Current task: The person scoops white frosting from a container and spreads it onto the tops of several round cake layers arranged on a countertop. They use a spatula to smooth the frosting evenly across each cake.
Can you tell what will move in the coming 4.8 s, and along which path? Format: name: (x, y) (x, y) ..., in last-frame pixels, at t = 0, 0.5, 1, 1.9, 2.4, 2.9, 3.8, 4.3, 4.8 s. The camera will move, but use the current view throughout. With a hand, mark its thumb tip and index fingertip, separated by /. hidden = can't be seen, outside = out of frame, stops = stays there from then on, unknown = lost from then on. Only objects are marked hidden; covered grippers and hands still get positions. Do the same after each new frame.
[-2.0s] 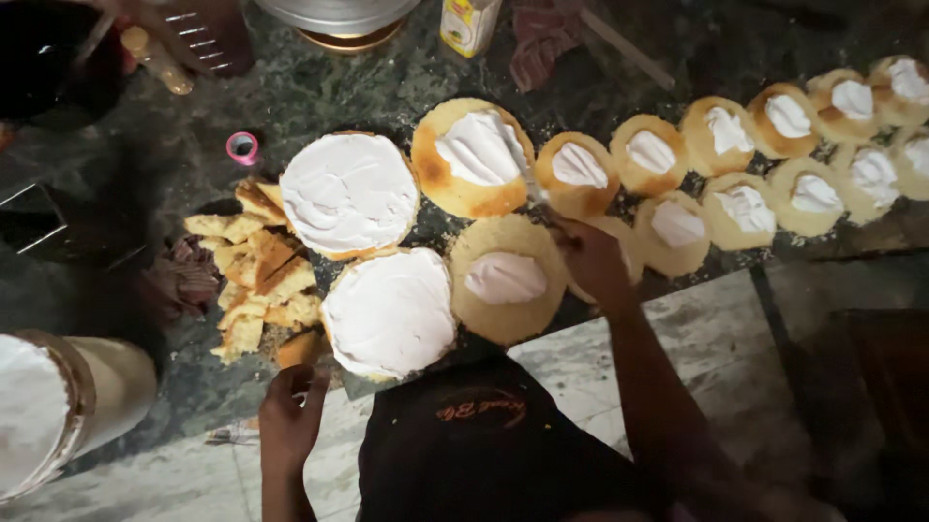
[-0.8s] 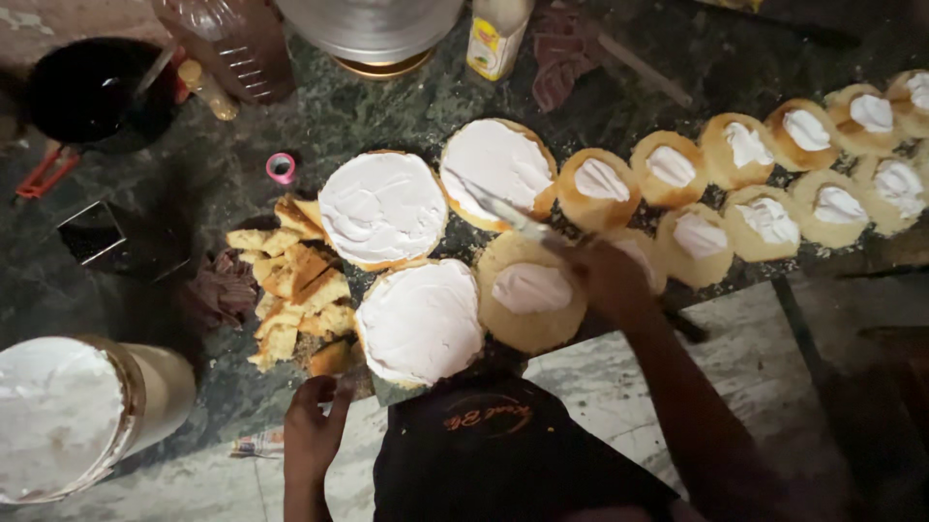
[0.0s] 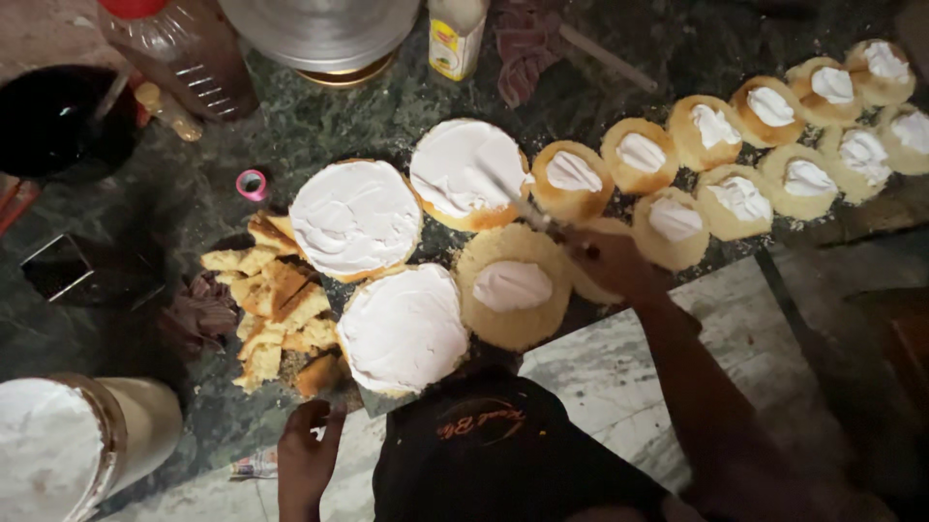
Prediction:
long icing spatula with dark handle: (566, 236) (572, 259) (567, 277) (571, 270) (583, 281) (562, 286) (545, 247) (595, 330) (580, 312)
left hand: (339, 407)/(326, 403) (345, 402)/(332, 399) (345, 403)/(330, 397) (342, 395)/(329, 389) (339, 401)/(325, 398) (345, 412)/(327, 412) (379, 449)/(359, 449) (411, 434)/(393, 424) (428, 429)/(412, 420)
right hand: (567, 247)/(564, 231) (570, 274)/(558, 249) (558, 290)/(544, 264) (574, 291)/(564, 258) (583, 295)/(577, 272) (576, 305)/(564, 278) (542, 256)/(537, 235) (595, 345)/(587, 317) (591, 334)/(582, 313)

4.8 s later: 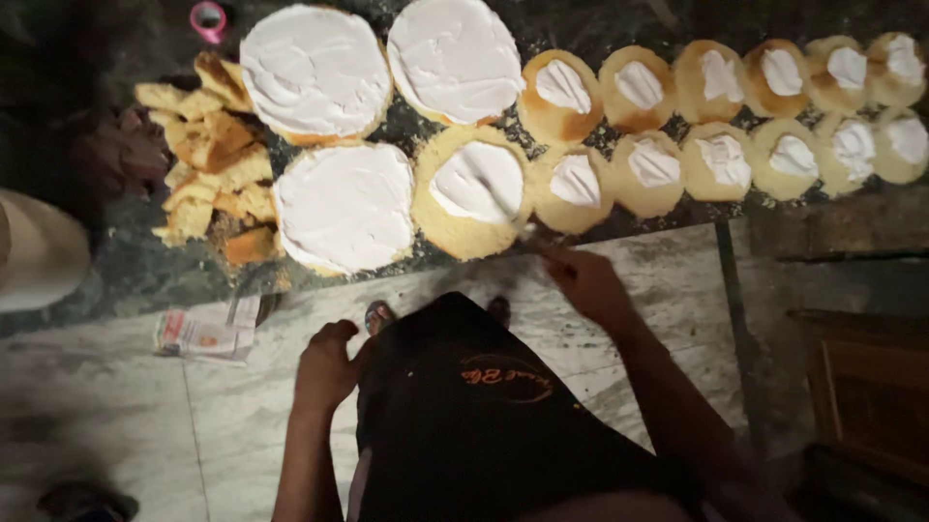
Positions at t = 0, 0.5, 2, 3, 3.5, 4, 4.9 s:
long icing spatula with dark handle: (546, 246) (545, 230) (545, 268) (553, 259) (571, 259) (560, 273) (539, 241)
left hand: (372, 340)/(355, 331) (417, 325)/(399, 294) (437, 318)/(430, 287) (441, 316)/(436, 290) stops
right hand: (552, 269)/(547, 248) (549, 252)/(543, 234) (558, 280)/(554, 271) (558, 272)/(553, 248) (573, 275)/(560, 251) (569, 293)/(564, 270) (535, 251)/(526, 225)

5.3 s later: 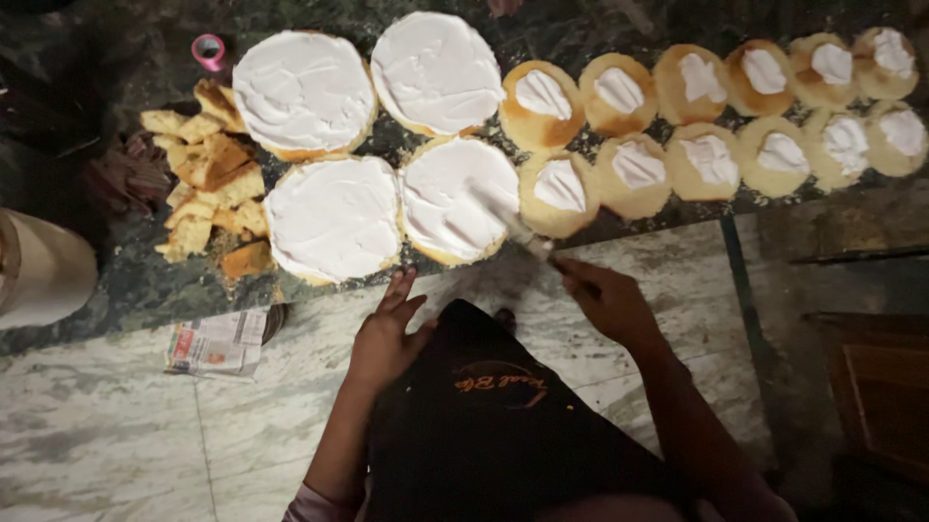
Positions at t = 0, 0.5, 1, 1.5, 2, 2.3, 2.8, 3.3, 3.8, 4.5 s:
long icing spatula with dark handle: (557, 261) (534, 299) (542, 274) (519, 274) (505, 253) (539, 259) (519, 261) (456, 285) (518, 255) (626, 270)
right hand: (562, 274)/(556, 249) (550, 318)/(536, 293) (547, 297)/(542, 276) (532, 295)/(532, 275) (512, 271)/(504, 247) (537, 279)/(533, 251) (529, 279)/(525, 251) (472, 300)/(454, 281) (520, 269)/(518, 246) (624, 280)/(626, 263)

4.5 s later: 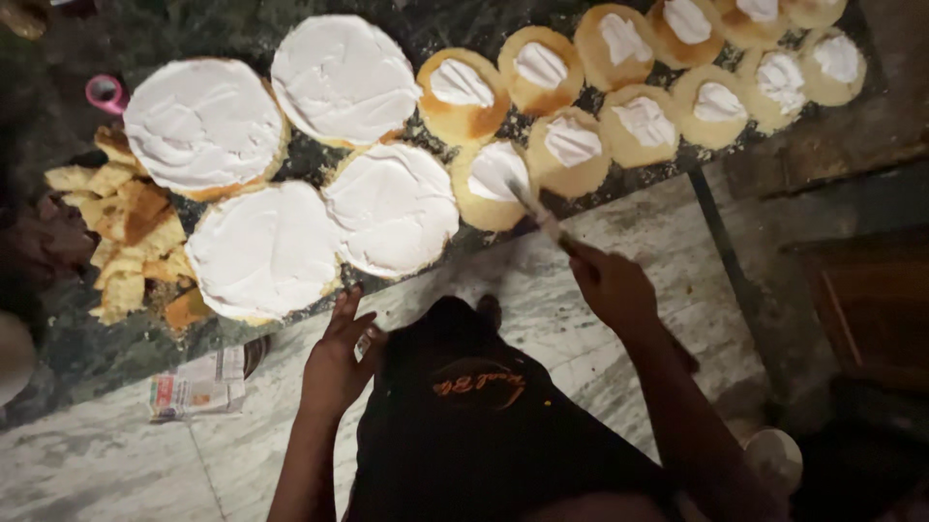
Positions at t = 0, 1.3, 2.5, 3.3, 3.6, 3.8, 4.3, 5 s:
long icing spatula with dark handle: (575, 249) (593, 244) (581, 245) (566, 250) (593, 278) (598, 270) (570, 250) (578, 217)
left hand: (379, 336)/(374, 316) (380, 333)/(373, 317) (384, 331)/(374, 314) (385, 330)/(377, 313) (386, 330)/(376, 314) (388, 327)/(375, 312) (388, 333)/(372, 316) (413, 348)/(391, 336)
right hand: (574, 260)/(575, 242) (583, 253)/(577, 226) (584, 264)/(580, 242) (570, 259)/(564, 237) (593, 290)/(582, 266) (601, 286)/(598, 263) (579, 274)/(570, 250) (594, 240)/(588, 213)

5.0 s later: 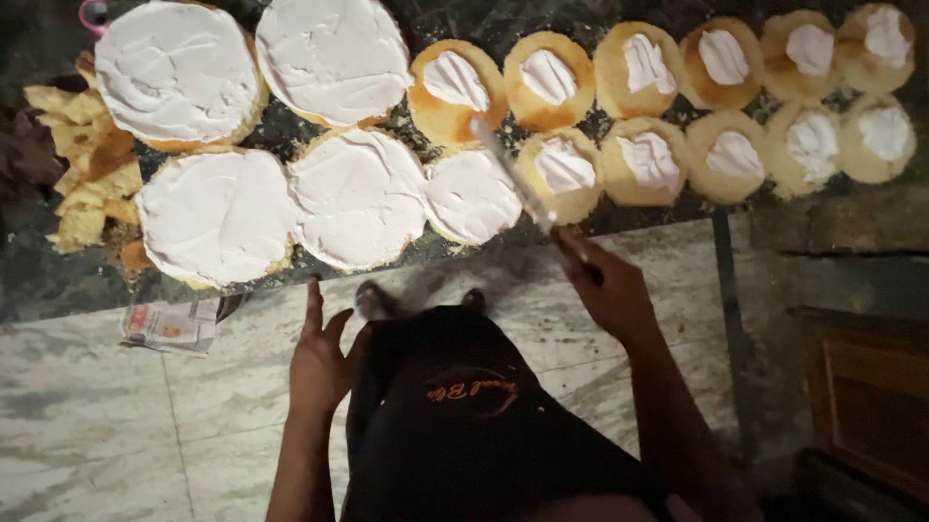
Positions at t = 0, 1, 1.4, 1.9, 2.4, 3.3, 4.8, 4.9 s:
long icing spatula with dark handle: (557, 235) (515, 187) (531, 169) (513, 162) (503, 199) (530, 215) (480, 176) (514, 203)
left hand: (366, 333)/(349, 317) (317, 273)/(314, 263) (325, 272)/(321, 259) (326, 272)/(320, 259) (348, 280)/(342, 273) (338, 289)/(329, 275) (321, 264)/(317, 250) (320, 261)/(315, 243)
right hand: (568, 262)/(568, 233) (510, 208)/(507, 177) (531, 187)/(535, 165) (512, 175)/(513, 148) (511, 220)/(510, 193) (520, 220)/(516, 198) (480, 197)/(471, 165) (510, 213)/(507, 181)

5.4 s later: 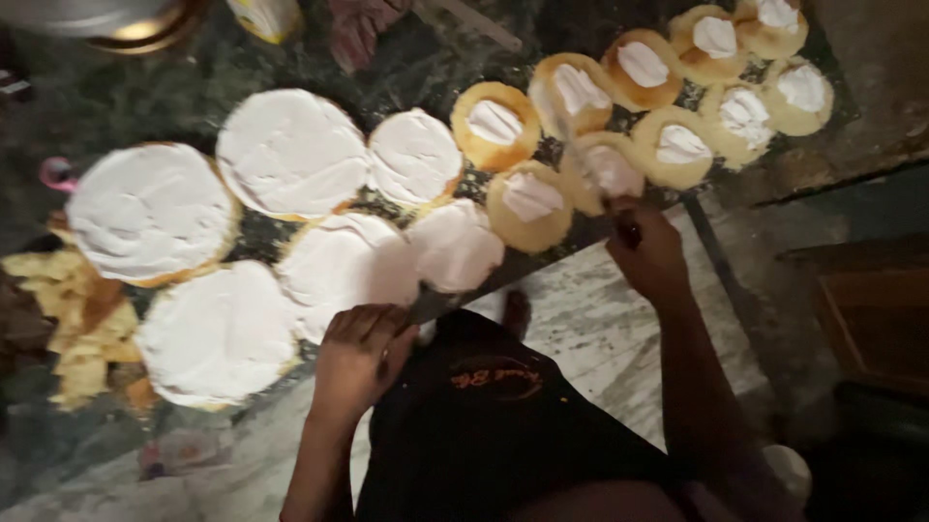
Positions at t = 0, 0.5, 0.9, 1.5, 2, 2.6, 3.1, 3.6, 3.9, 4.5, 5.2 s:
long icing spatula with dark handle: (613, 206) (598, 261) (595, 265) (602, 268) (572, 253) (602, 270) (579, 286) (551, 291) (616, 250) (555, 186) (561, 186)
left hand: (412, 334)/(403, 315) (452, 333)/(441, 313) (448, 329)/(437, 315) (449, 325)/(439, 307) (449, 322)/(440, 301) (445, 324)/(436, 303) (449, 319)/(439, 299) (452, 324)/(443, 301) (446, 323)/(436, 305) (422, 337)/(411, 320) (420, 334)/(409, 322)
right hand: (613, 240)/(620, 215) (597, 270)/(591, 251) (590, 278)/(588, 256) (601, 280)/(594, 260) (572, 271)/(569, 254) (591, 276)/(589, 259) (575, 290)/(572, 276) (554, 305)/(547, 286) (614, 268)/(615, 240) (553, 198)/(550, 177) (562, 195)/(562, 179)

